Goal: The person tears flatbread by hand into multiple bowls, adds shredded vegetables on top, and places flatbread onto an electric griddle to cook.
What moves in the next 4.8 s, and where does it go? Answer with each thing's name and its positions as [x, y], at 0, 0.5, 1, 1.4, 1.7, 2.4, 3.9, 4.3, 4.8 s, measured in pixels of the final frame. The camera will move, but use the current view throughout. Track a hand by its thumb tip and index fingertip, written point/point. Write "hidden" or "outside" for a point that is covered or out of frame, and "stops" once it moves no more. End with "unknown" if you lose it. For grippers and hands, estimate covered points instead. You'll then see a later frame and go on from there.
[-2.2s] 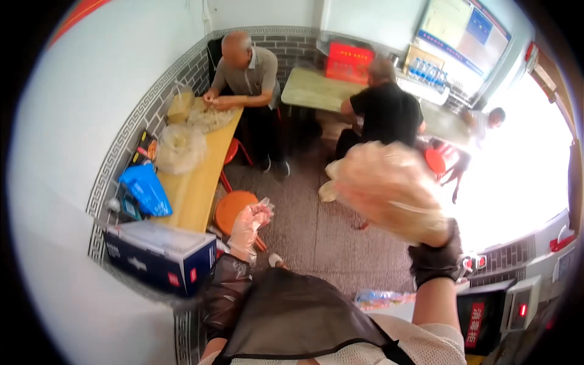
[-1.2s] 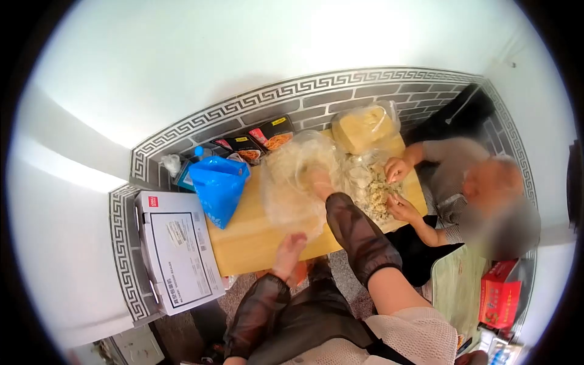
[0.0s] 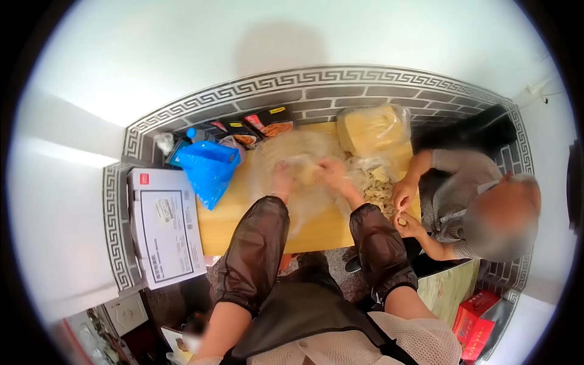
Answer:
long pale yellow flatbread piece: [308, 173] [289, 199] [240, 265] [158, 355] [142, 363] [111, 345] [89, 335] [91, 335] [96, 331]
large clear plastic bag of flatbread: [297, 171] [296, 178] [288, 205] [238, 239] [238, 239] hidden hidden hidden hidden
left hand: [294, 169]/[290, 160] [292, 202]/[294, 194] [236, 273]/[240, 263] [158, 362]/[153, 350] [140, 364]/[138, 353] [112, 345]/[113, 343] [97, 332]/[97, 330] [92, 337]/[90, 335] [93, 330]/[94, 328]
right hand: [317, 171]/[318, 164] [306, 194]/[303, 174] [273, 240]/[271, 203] [151, 349]/[144, 339] [133, 360]/[131, 358] [105, 341]/[104, 341] [85, 333]/[85, 331] [90, 334]/[90, 333] [94, 329]/[95, 328]

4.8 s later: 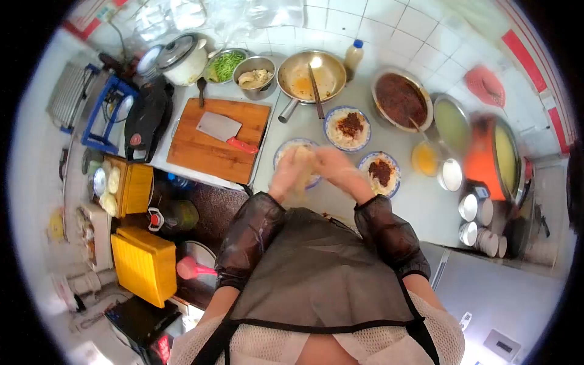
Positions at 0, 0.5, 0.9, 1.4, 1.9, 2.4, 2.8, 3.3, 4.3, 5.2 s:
long pale yellow flatbread piece: [302, 166] [294, 170] [291, 169] [297, 164] [289, 152] [295, 171] [296, 170] [289, 173] [298, 174] [291, 182]
left hand: [310, 159]/[310, 152] [288, 156]/[288, 157] [285, 158]/[287, 157] [298, 157]/[298, 152] [300, 157]/[294, 148] [293, 156]/[289, 153] [294, 164]/[289, 156] [278, 164]/[283, 165] [294, 166]/[293, 165] [289, 167]/[290, 167]
right hand: [311, 161]/[313, 161] [329, 122]/[331, 126] [309, 97]/[305, 98] [306, 159]/[308, 160] [302, 152]/[304, 153] [307, 155]/[303, 148] [309, 151]/[308, 152] [297, 158]/[298, 151] [298, 164]/[298, 157] [307, 156]/[309, 155]

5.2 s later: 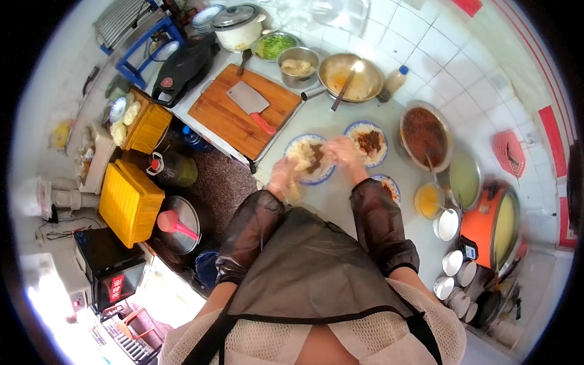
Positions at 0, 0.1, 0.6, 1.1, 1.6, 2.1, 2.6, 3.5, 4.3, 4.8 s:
long pale yellow flatbread piece: [296, 172] [296, 167] [300, 167] [295, 170] [309, 169] [299, 176] [299, 176] [301, 172] [297, 174] [311, 174]
left hand: [299, 158]/[300, 158] [297, 157]/[299, 157] [300, 159]/[300, 157] [287, 155]/[291, 156] [303, 163]/[304, 164] [300, 162]/[303, 161] [304, 169]/[305, 168] [298, 164]/[296, 163] [296, 163]/[295, 165] [318, 170]/[318, 161]
right hand: [319, 154]/[321, 154] [319, 154]/[321, 156] [310, 158]/[313, 153] [314, 156]/[317, 151] [312, 164]/[316, 165] [312, 162]/[318, 154] [334, 156]/[334, 154] [308, 167]/[313, 166] [313, 163]/[316, 157] [347, 159]/[346, 160]

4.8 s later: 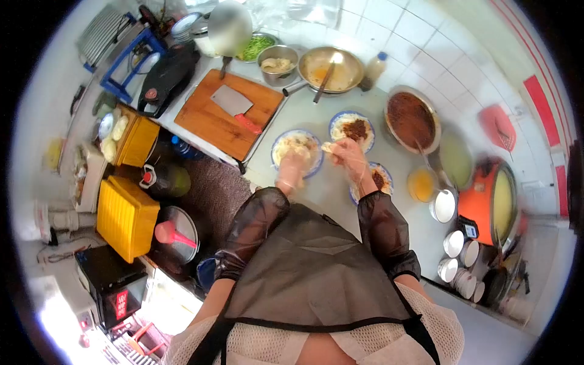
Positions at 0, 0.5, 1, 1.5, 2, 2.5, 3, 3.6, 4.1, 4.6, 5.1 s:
long pale yellow flatbread piece: [299, 168] [335, 156] [358, 130] [350, 129] [360, 135] [353, 142] [352, 143] [345, 136] [347, 140] [352, 140] [354, 128]
left hand: [306, 163]/[305, 155] [345, 144]/[347, 145] [362, 125]/[364, 126] [350, 111]/[350, 115] [360, 131]/[363, 133] [351, 144]/[351, 142] [349, 141]/[351, 135] [349, 137]/[353, 131] [347, 138]/[349, 137] [348, 140]/[347, 139] [359, 129]/[353, 124]
right hand: [333, 148]/[332, 150] [369, 130]/[370, 134] [359, 125]/[359, 130] [362, 121]/[364, 122] [366, 130]/[364, 135] [370, 136]/[372, 138] [359, 139]/[360, 143] [370, 131]/[369, 136] [378, 132]/[373, 133] [362, 134]/[363, 137] [372, 128]/[375, 128]

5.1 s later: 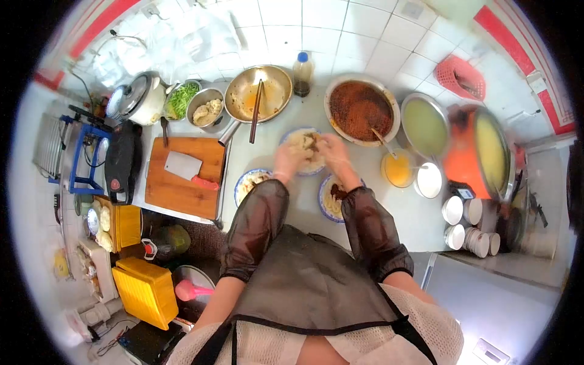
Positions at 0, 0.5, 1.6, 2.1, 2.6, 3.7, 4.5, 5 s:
long pale yellow flatbread piece: [299, 151] [299, 162] [304, 168] [307, 151] hidden hidden hidden hidden
short pale yellow flatbread piece: [207, 112] [207, 112] [207, 112] [207, 112] [207, 112] [197, 134] [208, 195] [314, 191]
left hand: [305, 151]/[298, 146] [294, 162]/[294, 156] [301, 174]/[300, 168] [310, 157]/[306, 144] [207, 142]/[207, 137] [181, 146]/[184, 130] [191, 198]/[202, 190] [311, 198]/[310, 199]
right hand: [317, 146]/[321, 142] [313, 158]/[317, 152] [303, 171]/[311, 171] [309, 152]/[311, 146] [347, 178]/[348, 174] [192, 147]/[201, 127] [190, 116]/[201, 107] [330, 195]/[337, 194]

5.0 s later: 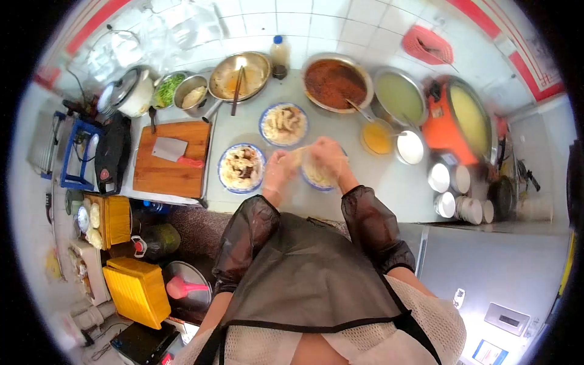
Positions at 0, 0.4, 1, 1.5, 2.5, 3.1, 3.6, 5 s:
short pale yellow flatbread piece: [294, 156] [309, 166] [318, 159] [316, 163] [310, 166] [315, 166] [318, 166] hidden
left hand: [289, 155]/[288, 157] [312, 159]/[312, 161] [317, 166]/[314, 164] [324, 164]/[324, 164] [312, 164]/[312, 161] [314, 169]/[313, 167] [321, 170]/[322, 166] [268, 154]/[269, 146]
right hand: [308, 154]/[316, 154] [333, 159]/[331, 161] [326, 167]/[328, 164] [322, 165]/[324, 162] [331, 156]/[334, 148] [330, 163]/[332, 162] [321, 166]/[320, 160] [307, 127]/[308, 124]

